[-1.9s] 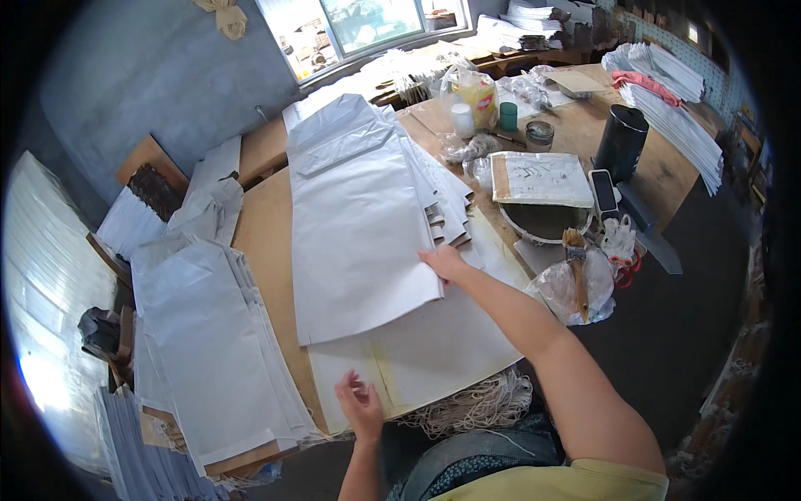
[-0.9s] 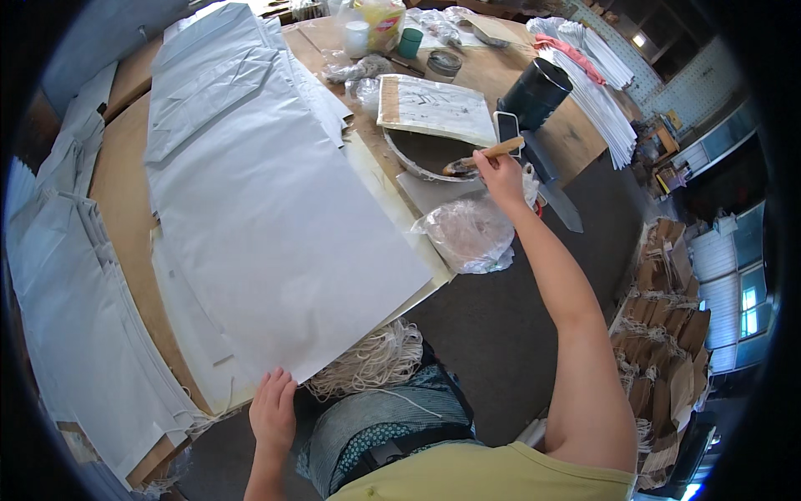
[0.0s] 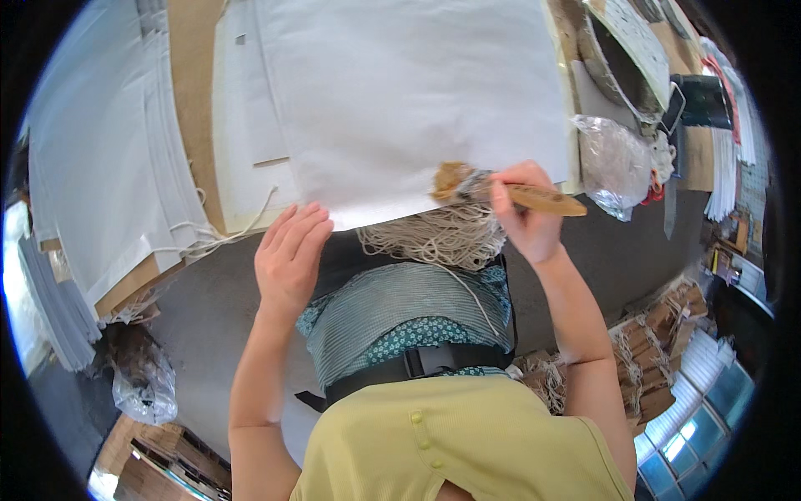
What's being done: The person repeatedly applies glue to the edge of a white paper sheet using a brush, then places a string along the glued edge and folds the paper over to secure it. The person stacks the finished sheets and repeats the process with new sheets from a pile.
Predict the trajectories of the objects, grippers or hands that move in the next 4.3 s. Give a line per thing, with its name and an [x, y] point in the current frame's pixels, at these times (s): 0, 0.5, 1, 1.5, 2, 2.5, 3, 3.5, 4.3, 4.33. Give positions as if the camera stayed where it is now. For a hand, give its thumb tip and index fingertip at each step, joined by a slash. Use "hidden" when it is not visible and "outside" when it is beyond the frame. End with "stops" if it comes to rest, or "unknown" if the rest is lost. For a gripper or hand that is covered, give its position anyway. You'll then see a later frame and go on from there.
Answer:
wooden-handled glue brush: [507, 193] [654, 158] [634, 161] stops
white paper sheet: [413, 81] [397, 86] [397, 86] [397, 86] [397, 86] [397, 86] [386, 74] stops
white string: hidden hidden [402, 251] [345, 373] [415, 189] [409, 191] [410, 193] [397, 192] [398, 184] [404, 183]
left hand: [322, 232]/[327, 223] [301, 249]/[302, 236] [372, 266]/[371, 260] [214, 363]/[200, 353] [242, 227]/[241, 219] [325, 231]/[303, 198] [325, 226]/[299, 204] [305, 208]/[298, 203] [367, 233]/[380, 188] [366, 233]/[380, 188]
right hand: [492, 185]/[499, 184] [659, 171]/[658, 148] [452, 239]/[447, 220] [483, 360]/[486, 349] [564, 170]/[572, 170] [520, 204]/[523, 194] [523, 205]/[526, 195] [516, 165]/[524, 162] [487, 174]/[491, 162] [465, 190]/[466, 168]

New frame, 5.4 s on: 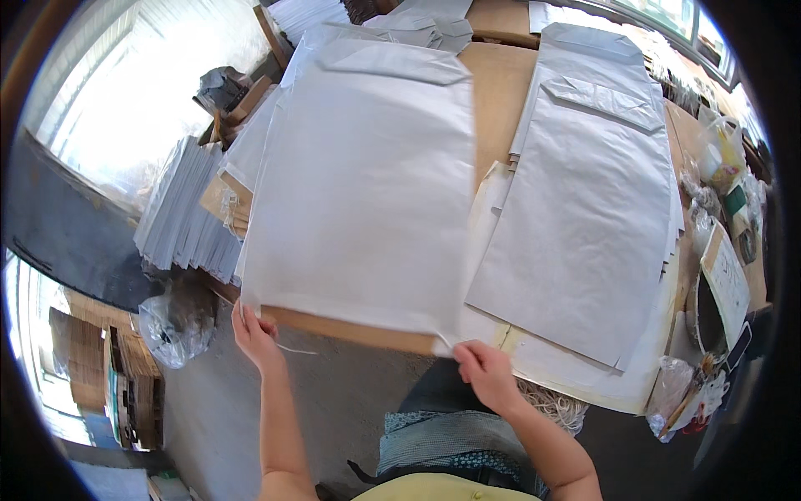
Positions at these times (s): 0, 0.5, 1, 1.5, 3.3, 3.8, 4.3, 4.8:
wooden-handled glue brush: [692, 393] [692, 393] [731, 368] [721, 366] [688, 389] stops
white paper sheet: [578, 225] [589, 227] [614, 249] [593, 283] [569, 301] [569, 301] [571, 293] [575, 290]
white string: hidden hidden hidden hidden [502, 406] [548, 370] stops
left hand: [252, 306]/[250, 296] [490, 306]/[510, 292] [512, 378]/[531, 367] [479, 365]/[487, 359] [385, 330]/[379, 354] [406, 303]/[410, 311] [490, 374]/[497, 344] [492, 365]/[490, 342]
right hand: [454, 357]/[450, 358] [648, 390]/[650, 378] [723, 357]/[725, 357] [725, 356]/[718, 358] [574, 431]/[566, 438] [647, 390]/[650, 393] [599, 407]/[611, 392] [612, 405]/[615, 395]

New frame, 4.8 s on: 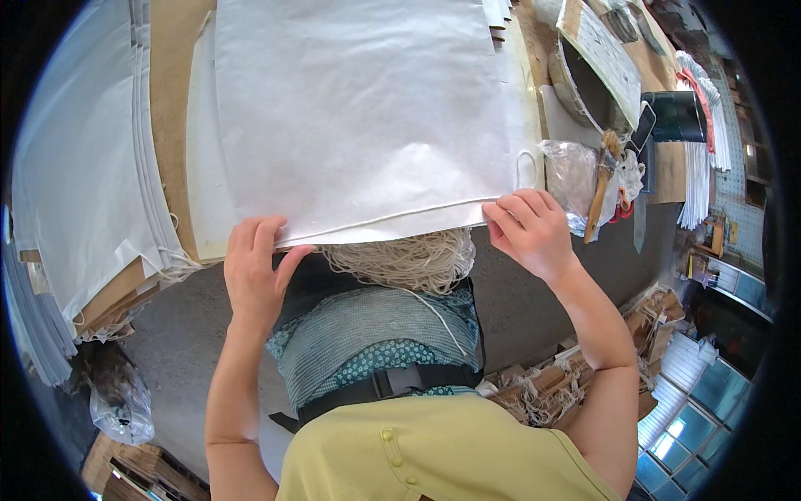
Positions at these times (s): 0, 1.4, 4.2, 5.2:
wooden-handled glue brush: [603, 183] [603, 183] [603, 183] [649, 148]
white paper sheet: [360, 100] [356, 103] [73, 154] [73, 154]
white paper sheet: hidden hidden [402, 33] [381, 72]
left hand: [304, 246]/[282, 223] [333, 264]/[346, 216] unknown
right hand: [496, 219]/[494, 208] [412, 239]/[410, 200] [544, 180]/[539, 164] [637, 134]/[629, 139]

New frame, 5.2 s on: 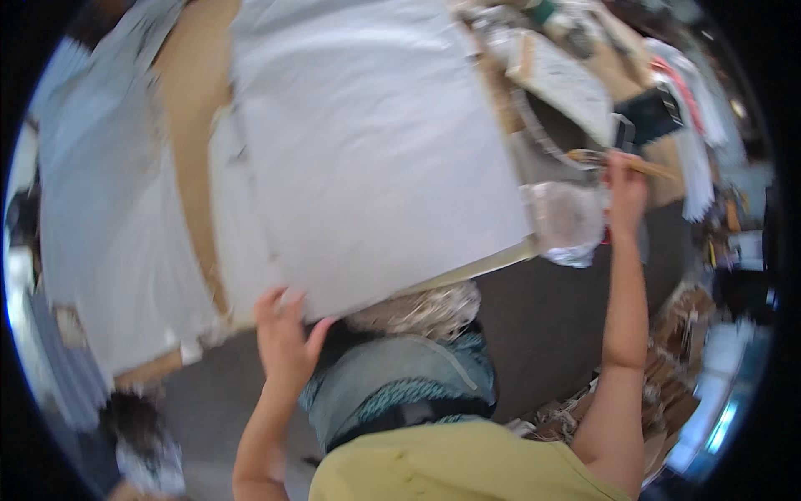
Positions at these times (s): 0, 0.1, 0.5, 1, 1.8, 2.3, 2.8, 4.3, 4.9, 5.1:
wooden-handled glue brush: [621, 163] [596, 183] [423, 273] [577, 219] [579, 210] stops
white paper sheet: [369, 157] [376, 166] [375, 179] [365, 191] [362, 198] [362, 198] [362, 198] [355, 192] [317, 175] [249, 204]
white string: hidden hidden hidden hidden [371, 372] [382, 301] [376, 286] [379, 274] hidden hidden
left hand: [324, 321]/[306, 298] [335, 330]/[329, 301] [318, 315]/[328, 301] [291, 318]/[300, 307] [334, 378]/[337, 380] [216, 326]/[211, 322] [283, 309]/[282, 293] [359, 317]/[356, 277] [255, 304]/[255, 314] [177, 345]/[177, 341]
right hand: [607, 153]/[601, 160] [585, 173]/[576, 179] [402, 275]/[406, 267] [557, 213]/[560, 204] [419, 383]/[401, 361] [533, 263]/[536, 271] [476, 280]/[477, 270] [423, 284]/[418, 260] [465, 269]/[468, 265] [397, 313]/[406, 314]

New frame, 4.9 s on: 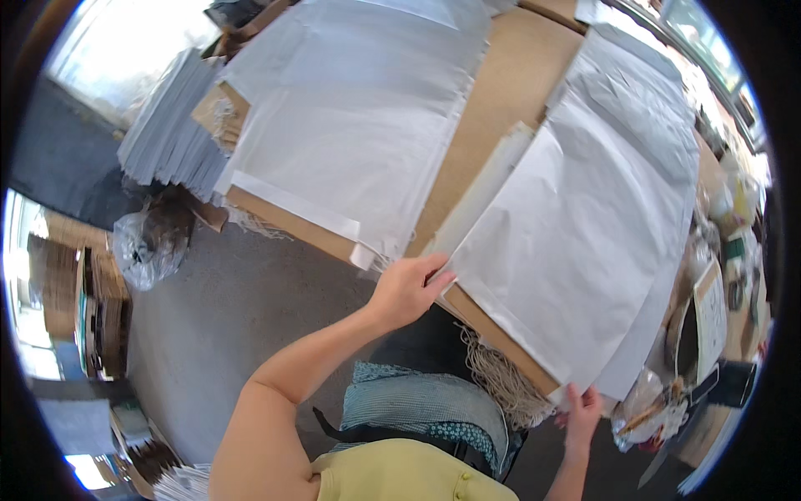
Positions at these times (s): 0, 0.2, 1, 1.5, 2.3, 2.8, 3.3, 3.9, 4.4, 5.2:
wooden-handled glue brush: [651, 411] [651, 411] [654, 410] [699, 387] [568, 366] [636, 400] [660, 402] stops
white paper sheet: [569, 244] [532, 221] [373, 108] stops
white paper sheet: hidden [639, 294] [639, 294] [611, 268] [585, 281] [581, 289] [568, 283] stops
white string: hidden hidden hidden hidden hidden hidden [482, 364] [507, 367] [533, 354] [525, 344]
left hand: [453, 280]/[439, 285] [376, 244]/[376, 242] [462, 321]/[481, 302] [467, 332]/[477, 330] [470, 334]/[480, 330] [466, 324]/[474, 321] [481, 371]/[476, 365] [397, 280]/[399, 278] [455, 307]/[474, 298] [494, 338]/[515, 326]
right hand: [569, 387]/[569, 386] [509, 376]/[510, 382] [648, 417]/[655, 401] [699, 377]/[693, 384] [559, 360]/[562, 359] [633, 394]/[637, 392] [621, 393]/[628, 379] [579, 418]/[572, 423] [576, 402]/[585, 399] [588, 375]/[593, 374]

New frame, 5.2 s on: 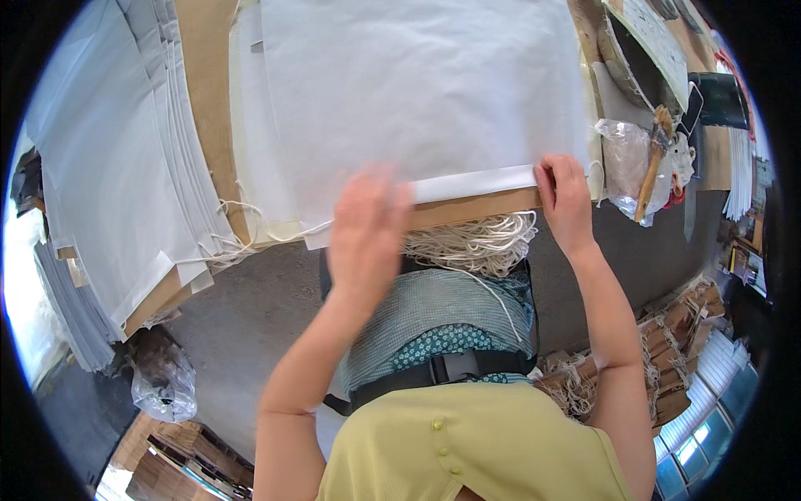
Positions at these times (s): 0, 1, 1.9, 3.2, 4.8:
wooden-handled glue brush: [655, 160] [655, 160] [655, 160] [593, 148] [654, 148]
white paper sheet: [419, 88] [404, 39] [109, 167] stops
white paper sheet: hidden hidden [395, 20] [442, 77] [421, 94]
left hand: [389, 217]/[397, 189] [301, 221]/[306, 223] [325, 245]/[297, 214] [356, 228]/[354, 223] [290, 241]/[285, 231]
right hand: [540, 171]/[546, 166] [550, 187]/[554, 184] [558, 163]/[550, 146] [596, 140]/[602, 141] [586, 165]/[595, 160]

